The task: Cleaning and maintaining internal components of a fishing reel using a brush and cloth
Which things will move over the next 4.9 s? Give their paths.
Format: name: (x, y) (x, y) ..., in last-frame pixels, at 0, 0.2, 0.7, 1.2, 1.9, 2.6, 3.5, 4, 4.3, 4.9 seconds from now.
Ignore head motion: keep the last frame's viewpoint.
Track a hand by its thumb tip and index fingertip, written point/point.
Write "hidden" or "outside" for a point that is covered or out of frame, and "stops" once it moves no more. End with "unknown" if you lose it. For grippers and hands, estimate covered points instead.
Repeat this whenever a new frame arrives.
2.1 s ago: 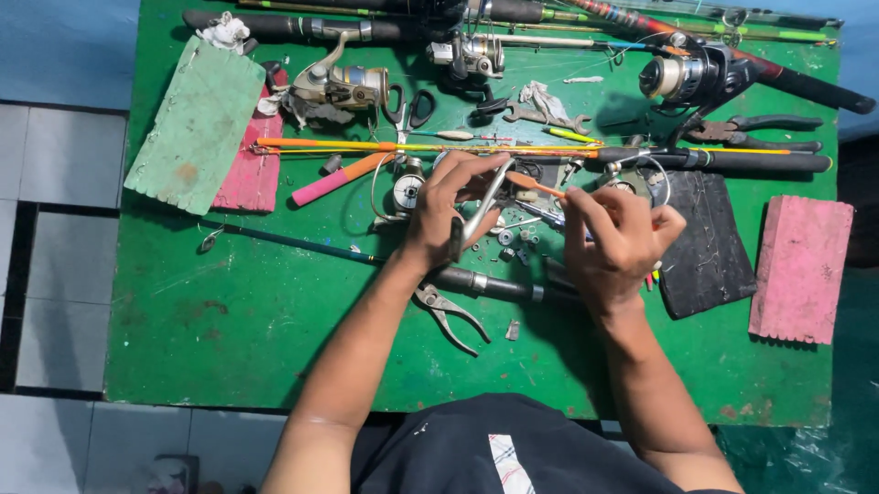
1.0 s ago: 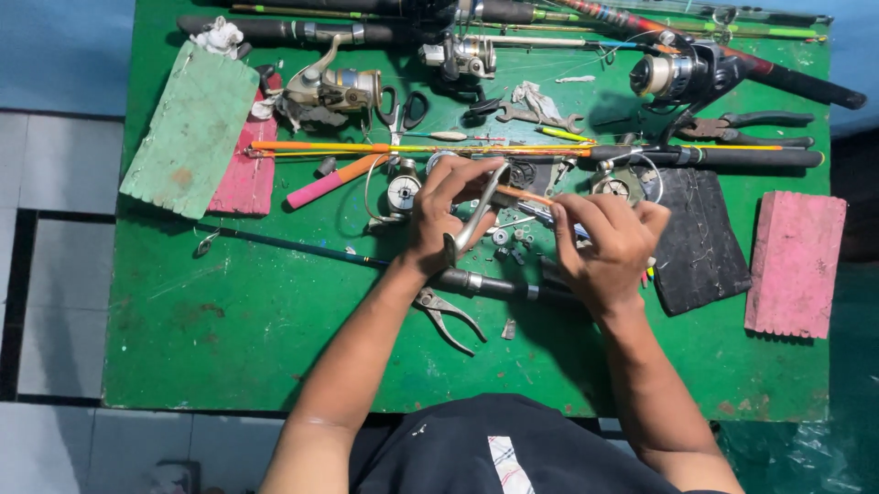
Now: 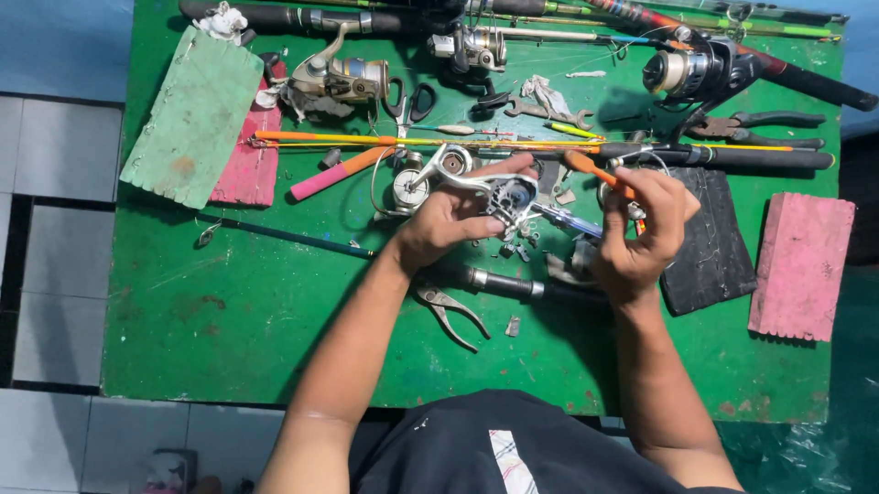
silver fishing reel body: (500, 193) (498, 198) (490, 198) (489, 192) (488, 191) (483, 190) stops
orange toothbrush: (608, 178) (591, 183) (553, 202) (557, 197) (543, 206) (554, 194) (544, 188) (540, 198) (540, 199) (546, 181)
left hand: (503, 230)/(523, 159) (494, 233)/(528, 166) (484, 227)/(525, 175) (497, 221)/(519, 158) (506, 221)/(515, 150) (513, 210)/(516, 143) (509, 214)/(513, 141) (505, 207)/(502, 135) (501, 204)/(499, 133) (509, 210)/(508, 144)
right hand: (613, 187)/(619, 173) (608, 189)/(606, 179) (594, 195)/(569, 204) (595, 191)/(573, 199) (584, 198)/(565, 205) (583, 198)/(571, 193) (578, 194)/(559, 188) (569, 197)/(554, 199) (567, 200)/(555, 201) (571, 191)/(560, 180)

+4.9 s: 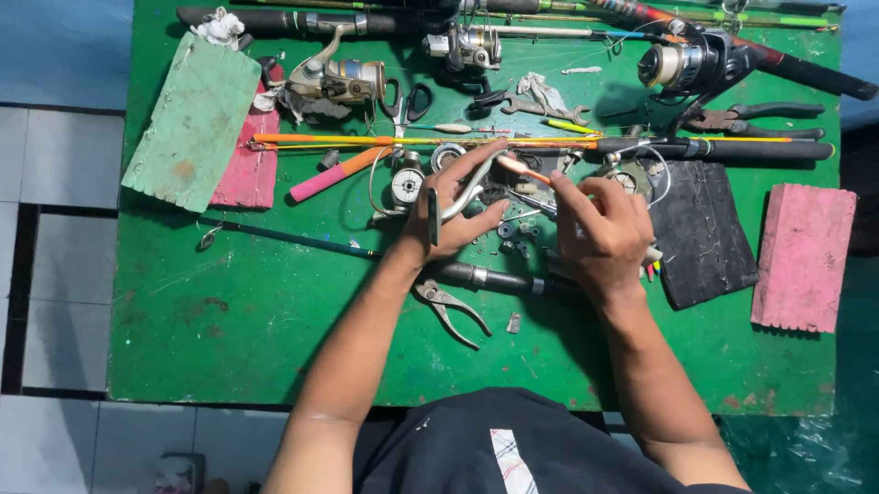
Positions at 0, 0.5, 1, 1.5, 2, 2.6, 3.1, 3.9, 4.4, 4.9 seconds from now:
right hand: (567, 186)/(555, 176) (567, 188)/(553, 177) (560, 197)/(547, 184) (552, 201)/(542, 190) (571, 194)/(559, 182) (563, 201)/(552, 190) (563, 199)/(553, 188) stops

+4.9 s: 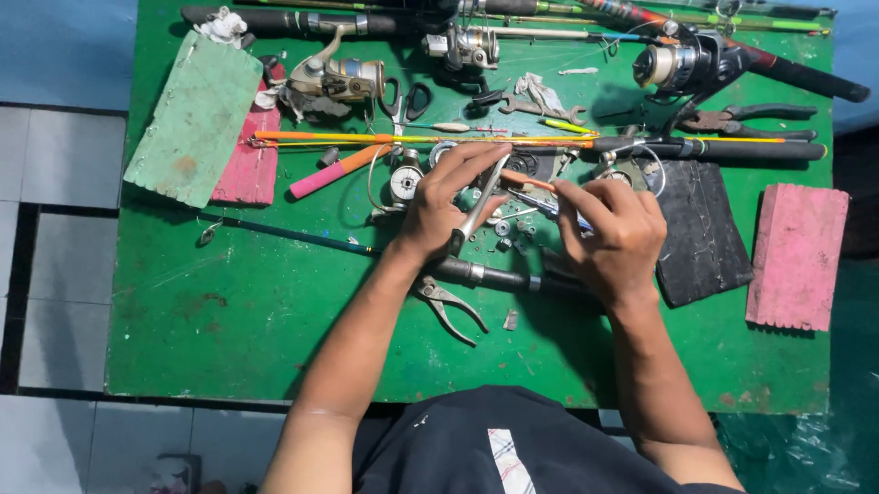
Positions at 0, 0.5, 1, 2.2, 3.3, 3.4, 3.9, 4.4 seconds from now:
silver fishing reel body: (485, 195) (485, 195) (482, 194) (479, 173) (483, 187) (483, 188) (479, 179) (482, 177)
orange toothbrush: (545, 185) (545, 188) (544, 185) (565, 171) (553, 177) (552, 179) (537, 192) (528, 195)
right hand: (569, 198)/(561, 186) (563, 198)/(557, 189) (563, 196)/(558, 187) (582, 180)/(579, 167) (584, 184)/(568, 183) (583, 185)/(565, 184) (561, 200)/(552, 193) (556, 206)/(543, 199)

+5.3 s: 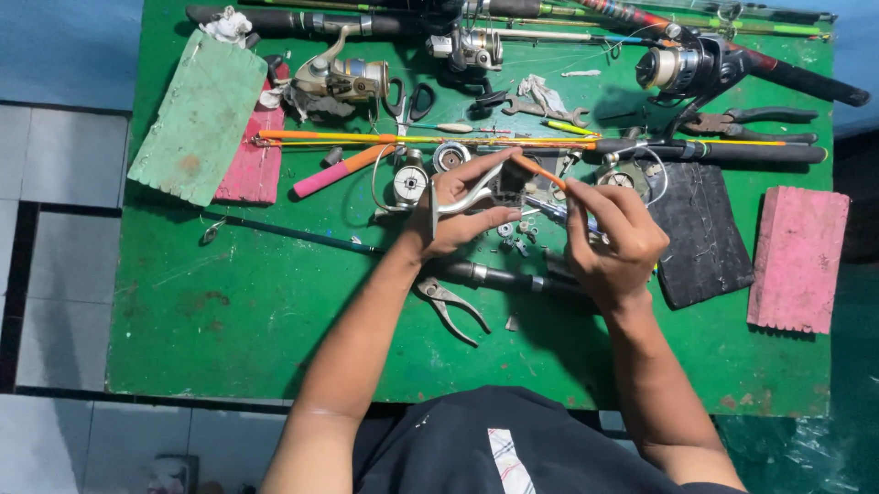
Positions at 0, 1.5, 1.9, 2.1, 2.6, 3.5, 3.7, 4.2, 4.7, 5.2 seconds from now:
silver fishing reel body: (494, 184) (486, 177) (486, 180) (486, 179) (461, 161) (446, 149) (452, 162) (452, 169) (480, 167) (473, 137)
orange toothbrush: (555, 180) (571, 170) (553, 181) (547, 184) (567, 189) (585, 190) (604, 196) stops
dirty grey cloth: (573, 260) (573, 260) (573, 260) (573, 260) (573, 260) (573, 260) (558, 268) (668, 275) (703, 281) (697, 231)
left hand: (519, 213)/(515, 147) (513, 205)/(510, 140) (509, 204)/(507, 142) (511, 206)/(511, 142) (486, 190)/(474, 118) (455, 179)/(460, 120) (463, 200)/(470, 134) (456, 207)/(467, 127) (478, 200)/(500, 132) (463, 155)/(486, 87)
right hand: (575, 192)/(566, 184) (595, 183)/(585, 172) (579, 186)/(569, 184) (573, 187)/(564, 184) (585, 210)/(584, 198) (589, 230)/(591, 223) (574, 256)/(585, 266) (797, 281)/(778, 249) (755, 211)/(709, 203) (731, 299)/(828, 216)

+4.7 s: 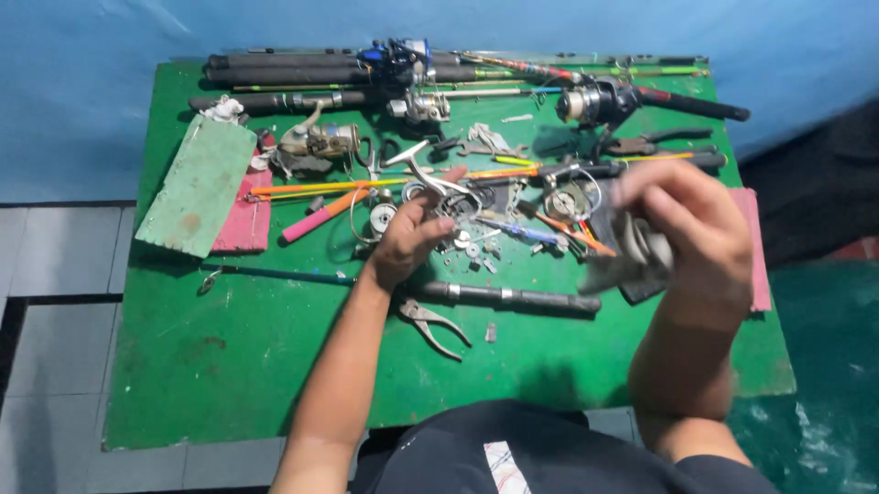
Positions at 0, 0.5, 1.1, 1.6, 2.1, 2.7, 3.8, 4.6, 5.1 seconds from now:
silver fishing reel body: (450, 199) (442, 175) (417, 172) (429, 186) (432, 185) (425, 183) (426, 191) (407, 209) (407, 210)
dirty grey cloth: (632, 252) (615, 212) (494, 217) (487, 187) (473, 197) (474, 192) (452, 201) (431, 218) (411, 214)
left hand: (452, 224)/(463, 172) (435, 186)/(448, 138) (401, 178)/(426, 149) (404, 177)/(441, 160) (410, 173)/(443, 160) (416, 178)/(427, 159) (405, 171)/(440, 159) (371, 191)/(420, 200) (370, 192)/(422, 187)
right hand: (652, 192)/(623, 194) (650, 257)/(690, 181) (500, 194)/(498, 170) (485, 200)/(469, 159) (473, 194)/(464, 172) (471, 205)/(460, 177) (456, 193)/(443, 183) (436, 227)/(426, 216) (427, 222)/(406, 216)

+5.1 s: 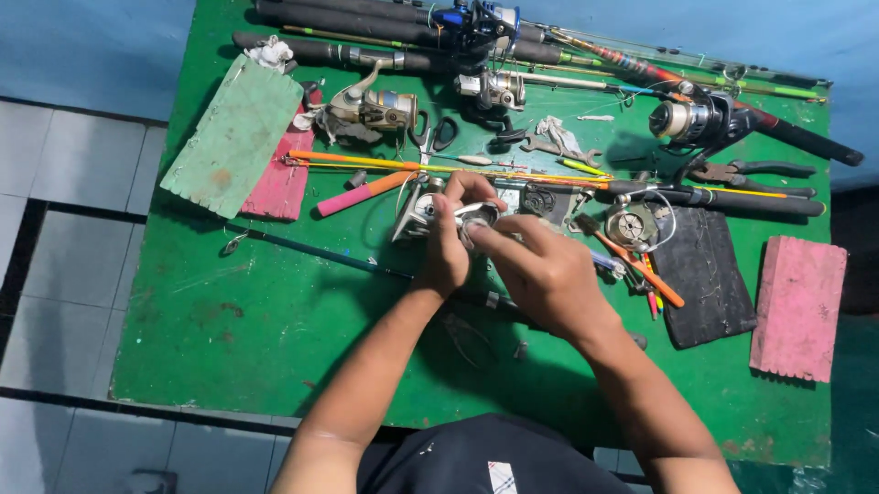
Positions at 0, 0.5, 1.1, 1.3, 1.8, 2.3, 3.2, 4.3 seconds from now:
dirty grey cloth: (477, 231) (512, 217) (497, 239) (545, 212) (493, 225) (552, 231) (521, 220) (505, 219)
left hand: (435, 198)/(490, 195) (422, 191)/(481, 197) (415, 184)/(480, 196) (414, 180)/(477, 186) (451, 193)/(519, 199) (433, 186)/(511, 181) (438, 191)/(513, 180) (442, 198)/(510, 204)
right hand: (494, 243)/(473, 235) (528, 224)/(515, 217) (517, 240)/(499, 241) (551, 220)/(544, 211) (497, 231)/(492, 231) (570, 203)/(558, 200) (530, 236)/(520, 220) (511, 230)/(495, 224)

